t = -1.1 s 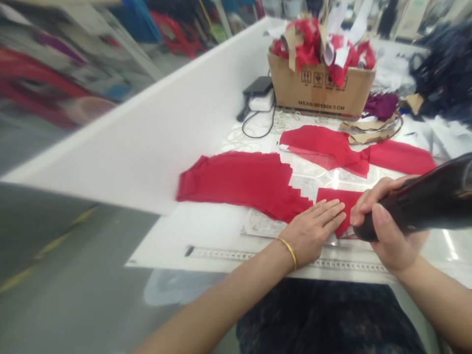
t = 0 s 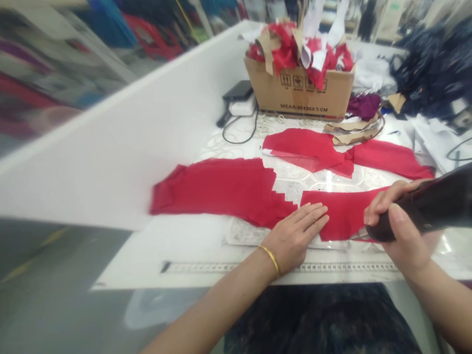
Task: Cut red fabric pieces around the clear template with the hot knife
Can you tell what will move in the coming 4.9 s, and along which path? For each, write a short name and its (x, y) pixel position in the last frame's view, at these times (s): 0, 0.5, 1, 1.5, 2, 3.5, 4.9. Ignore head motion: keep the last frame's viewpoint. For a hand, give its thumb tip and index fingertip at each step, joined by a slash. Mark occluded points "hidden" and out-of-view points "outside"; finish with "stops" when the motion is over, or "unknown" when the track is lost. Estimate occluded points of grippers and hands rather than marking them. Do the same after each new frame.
black hot knife: (424, 207) (446, 215) (432, 194) (368, 131) (365, 131) (353, 153) (381, 161)
left hand: (300, 231)/(333, 217) (299, 230)/(333, 215) (319, 254)/(339, 240) (341, 255)/(332, 224) (340, 250)/(329, 219) (343, 260)/(331, 225) (317, 257)/(330, 243)
right hand: (386, 205)/(397, 187) (426, 207)/(443, 189) (409, 187)/(428, 167) (322, 146)/(327, 165) (318, 145)/(329, 133) (310, 166)/(323, 147) (341, 170)/(352, 152)

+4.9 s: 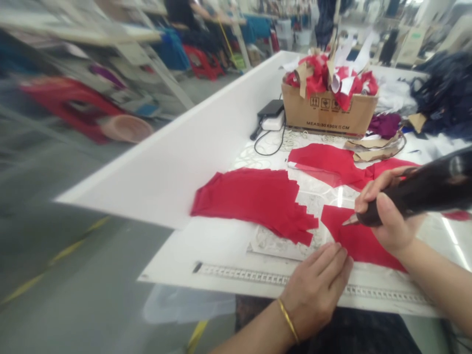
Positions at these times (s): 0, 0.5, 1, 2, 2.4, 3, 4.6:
black hot knife: (419, 190) (406, 160) (431, 162) outside outside outside outside
shaped red fabric piece: (365, 241) (365, 241) (365, 241) (365, 241) (365, 241) (365, 241) (355, 262)
left hand: (340, 276)/(351, 261) (347, 243)/(349, 229) (346, 242)/(349, 228) (393, 243)/(399, 236) (389, 243)/(397, 238) (387, 248)/(398, 241) (339, 259)/(323, 270)
right hand: (376, 194)/(387, 178) (360, 168)/(363, 178) (382, 169)/(385, 171) (431, 176)/(438, 171) (438, 176)/(447, 169) (453, 171)/outside unknown

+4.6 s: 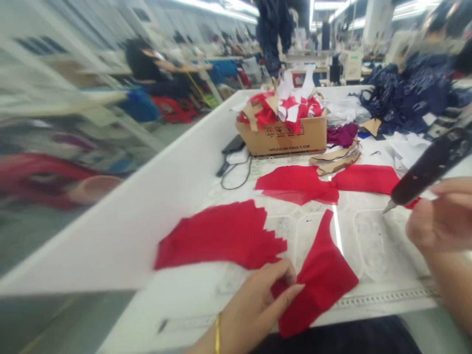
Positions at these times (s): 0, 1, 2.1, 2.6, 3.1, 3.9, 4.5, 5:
shaped red fabric piece: (319, 278) (215, 245) (217, 234) stops
left hand: (300, 280)/(287, 296) (140, 251)/(159, 248) (274, 243)/(293, 230) (288, 240)/(305, 228) (290, 238)/(307, 224) (290, 238)/(307, 225) (298, 228)/(311, 221) (336, 205)/(328, 217)

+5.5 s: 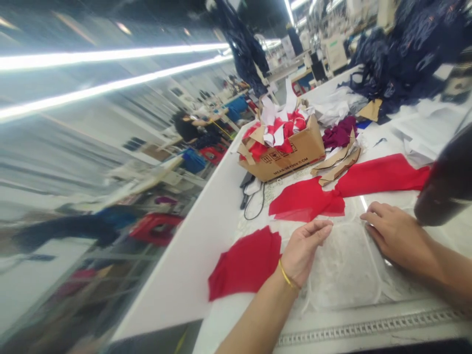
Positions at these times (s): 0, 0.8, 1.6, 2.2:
left hand: (336, 230)/(332, 226) (313, 212)/(312, 206) (347, 191)/(350, 193) (347, 214)/(348, 221)

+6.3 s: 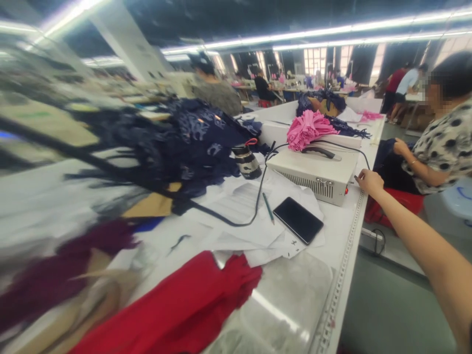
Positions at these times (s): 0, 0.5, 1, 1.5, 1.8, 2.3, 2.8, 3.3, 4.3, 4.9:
small metal blade: (356, 178) (338, 233) outside outside outside outside outside outside outside outside
right hand: (355, 179)/(359, 178) (339, 236)/(345, 236) outside outside outside outside outside outside outside outside

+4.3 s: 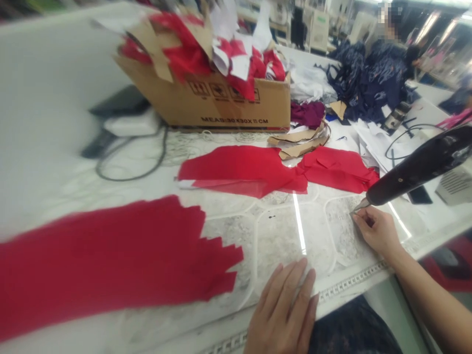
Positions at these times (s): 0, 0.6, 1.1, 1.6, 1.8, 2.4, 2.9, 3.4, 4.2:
small metal blade: (353, 213) (347, 215) (344, 211) (341, 209) (343, 199) (312, 212) (274, 216) stops
left hand: (306, 294)/(313, 274) (307, 294)/(314, 275) (307, 293)/(313, 274) (305, 293)/(312, 276) (304, 293)/(311, 276) (305, 298)/(312, 279) (305, 304)/(311, 280) stops
right hand: (355, 217)/(360, 225) (350, 218)/(356, 228) (347, 215)/(353, 223) (345, 208)/(352, 217) (345, 202)/(351, 210) (315, 212)/(323, 221) (277, 218)/(286, 225) (273, 218)/(286, 224) (272, 218)/(286, 224)

